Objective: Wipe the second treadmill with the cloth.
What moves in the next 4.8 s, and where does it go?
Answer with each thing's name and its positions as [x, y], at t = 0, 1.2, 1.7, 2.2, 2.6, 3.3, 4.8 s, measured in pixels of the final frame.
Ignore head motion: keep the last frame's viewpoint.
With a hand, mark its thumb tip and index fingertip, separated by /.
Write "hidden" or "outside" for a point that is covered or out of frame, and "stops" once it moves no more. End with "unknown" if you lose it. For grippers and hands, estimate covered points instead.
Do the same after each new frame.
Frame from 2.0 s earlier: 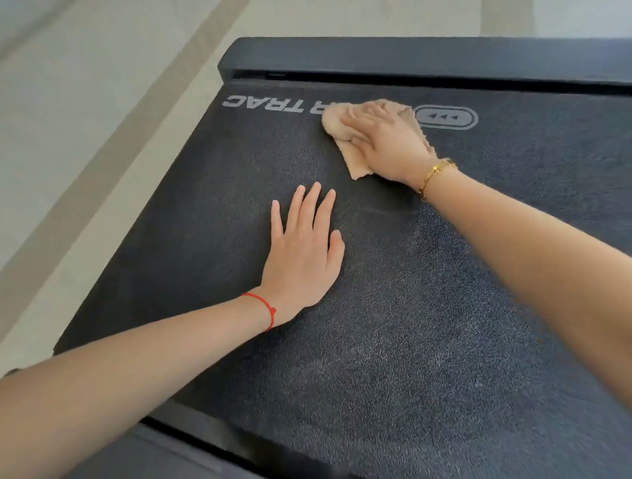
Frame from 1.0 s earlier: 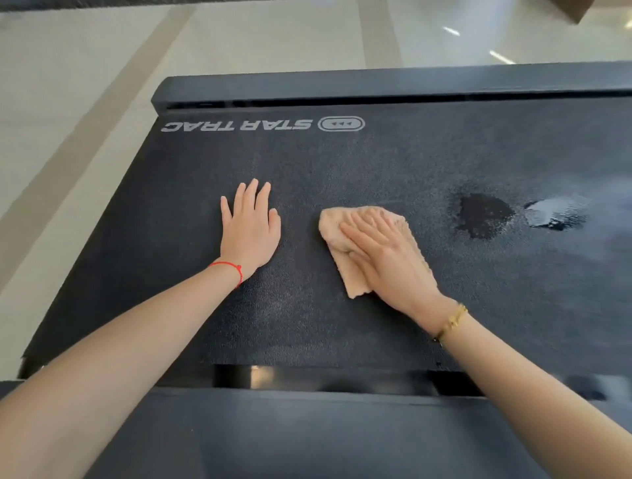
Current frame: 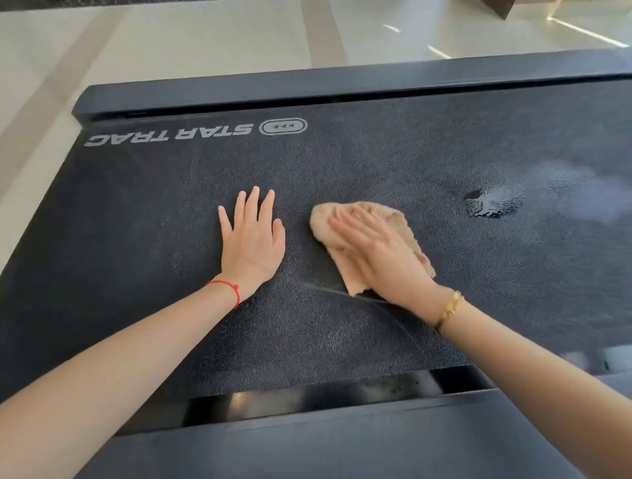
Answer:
beige cloth: [367, 244] [296, 132] [383, 163] [393, 243] [330, 335] [388, 288] [407, 115]
left hand: [275, 219]/[267, 189] [284, 194]/[274, 166] [284, 194]/[274, 167] [284, 195]/[274, 169] [283, 195]/[274, 170] [329, 203]/[324, 173] [363, 201]/[356, 173]
right hand: [347, 247]/[337, 218] [284, 132]/[279, 124] [370, 169]/[361, 151] [385, 247]/[373, 218] [315, 343]/[294, 306] [376, 294]/[369, 259] [402, 120]/[393, 105]

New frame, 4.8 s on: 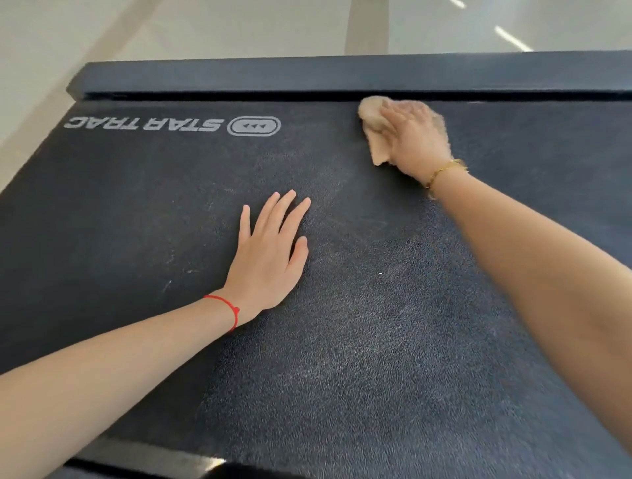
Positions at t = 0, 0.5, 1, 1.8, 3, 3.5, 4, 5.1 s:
beige cloth: [400, 126] [368, 233] [367, 346] [343, 405] [559, 275] [568, 201] [485, 148] [534, 310]
left hand: [300, 235]/[304, 197] [300, 237]/[300, 203] [301, 236]/[302, 200] [299, 237]/[301, 202] [405, 241]/[389, 203] stops
right hand: [391, 133]/[386, 112] [351, 239]/[340, 210] [350, 353]/[336, 308] [334, 408]/[325, 356] [530, 268]/[530, 235] [553, 201]/[549, 176] [476, 150]/[471, 125] [515, 317]/[496, 274]

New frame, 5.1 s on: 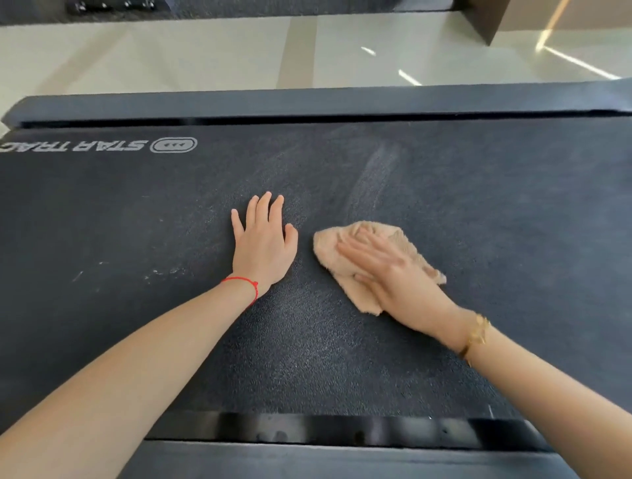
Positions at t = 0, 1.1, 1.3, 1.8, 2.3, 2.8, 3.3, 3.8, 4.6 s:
beige cloth: [371, 264] [398, 309] [382, 361] [435, 325] [506, 241] [477, 183] [392, 163] [451, 282] [480, 352]
left hand: [287, 225]/[277, 197] [285, 226]/[276, 199] [285, 226]/[277, 200] [353, 233]/[350, 203] [371, 223]/[365, 194] [371, 225]/[364, 194] [371, 223]/[363, 193] [371, 225]/[364, 196] [410, 243]/[409, 208]
right hand: [359, 271]/[343, 239] [375, 310]/[366, 274] [366, 367]/[347, 325] [412, 329]/[403, 289] [487, 234]/[493, 210] [463, 181]/[465, 162] [383, 163]/[376, 145] [441, 292]/[424, 257] [468, 358]/[461, 313]

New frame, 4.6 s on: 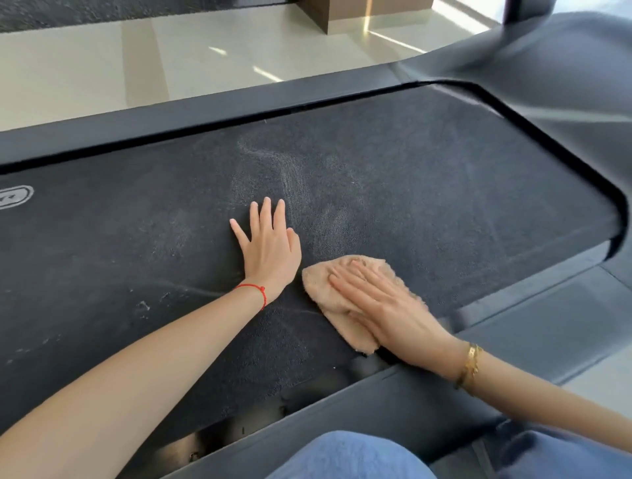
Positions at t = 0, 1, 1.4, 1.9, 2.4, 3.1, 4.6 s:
beige cloth: [357, 298] [413, 182] [410, 192] [393, 191] [362, 125] [352, 117] [430, 242]
left hand: [288, 229]/[279, 198] [321, 192]/[307, 171] stops
right hand: [352, 306]/[337, 274] [400, 183]/[392, 164] [405, 196]/[392, 174] [383, 196]/[369, 176] [356, 125]/[348, 119] [345, 120]/[335, 108] [427, 249]/[406, 226]

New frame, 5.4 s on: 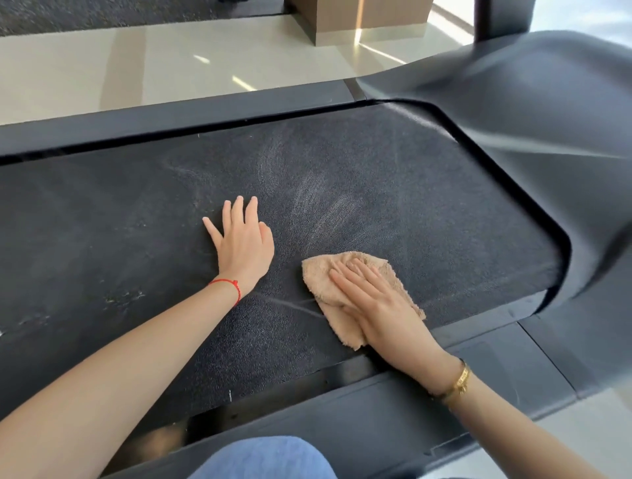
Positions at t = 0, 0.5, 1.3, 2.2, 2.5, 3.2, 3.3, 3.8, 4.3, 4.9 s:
beige cloth: [355, 294] [404, 266] [326, 151] [376, 205] [436, 258] [447, 227] [461, 209] [427, 131] [385, 131] [421, 203]
left hand: [257, 223]/[250, 196] [309, 211]/[301, 184] [303, 204]/[289, 179] [301, 204]/[289, 180] [305, 204]/[297, 181] [355, 193]/[345, 170] [353, 192]/[343, 169] [352, 190]/[340, 166] [352, 188]/[339, 165] [323, 208]/[314, 182]
right hand: [342, 301]/[332, 269] [386, 271]/[378, 242] [316, 152]/[311, 145] [366, 210]/[352, 188] [421, 264]/[414, 234] [435, 227]/[429, 203] [449, 211]/[446, 192] [420, 131]/[420, 123] [378, 133]/[370, 118] [408, 209]/[396, 187]

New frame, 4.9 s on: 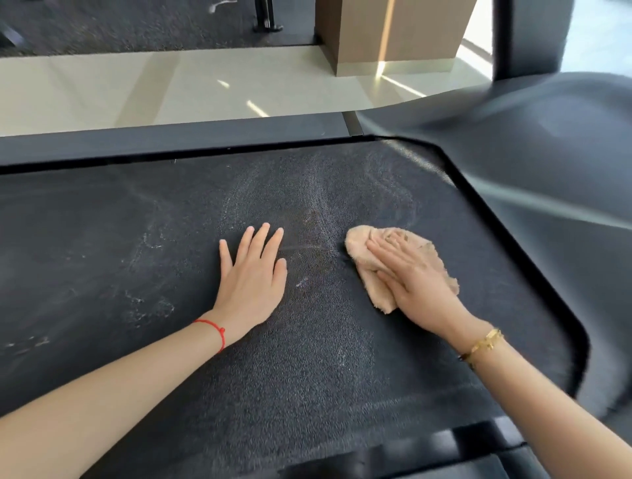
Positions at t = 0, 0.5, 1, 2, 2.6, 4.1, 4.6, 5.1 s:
beige cloth: [397, 265] [397, 306] [318, 368] [358, 188] [359, 162] [229, 239] [286, 229] [175, 300]
left hand: [280, 258]/[277, 225] [231, 275]/[230, 242] [229, 277]/[228, 244] [233, 277]/[230, 244] [232, 275]/[231, 242] [82, 301]/[83, 264] [51, 309]/[57, 270] [54, 310]/[57, 273]
right hand: [380, 270]/[370, 241] [383, 314]/[380, 281] [303, 374]/[296, 331] [346, 196]/[347, 186] [347, 167]/[350, 157] [208, 237]/[208, 220] [276, 229]/[280, 217] [153, 304]/[151, 271]

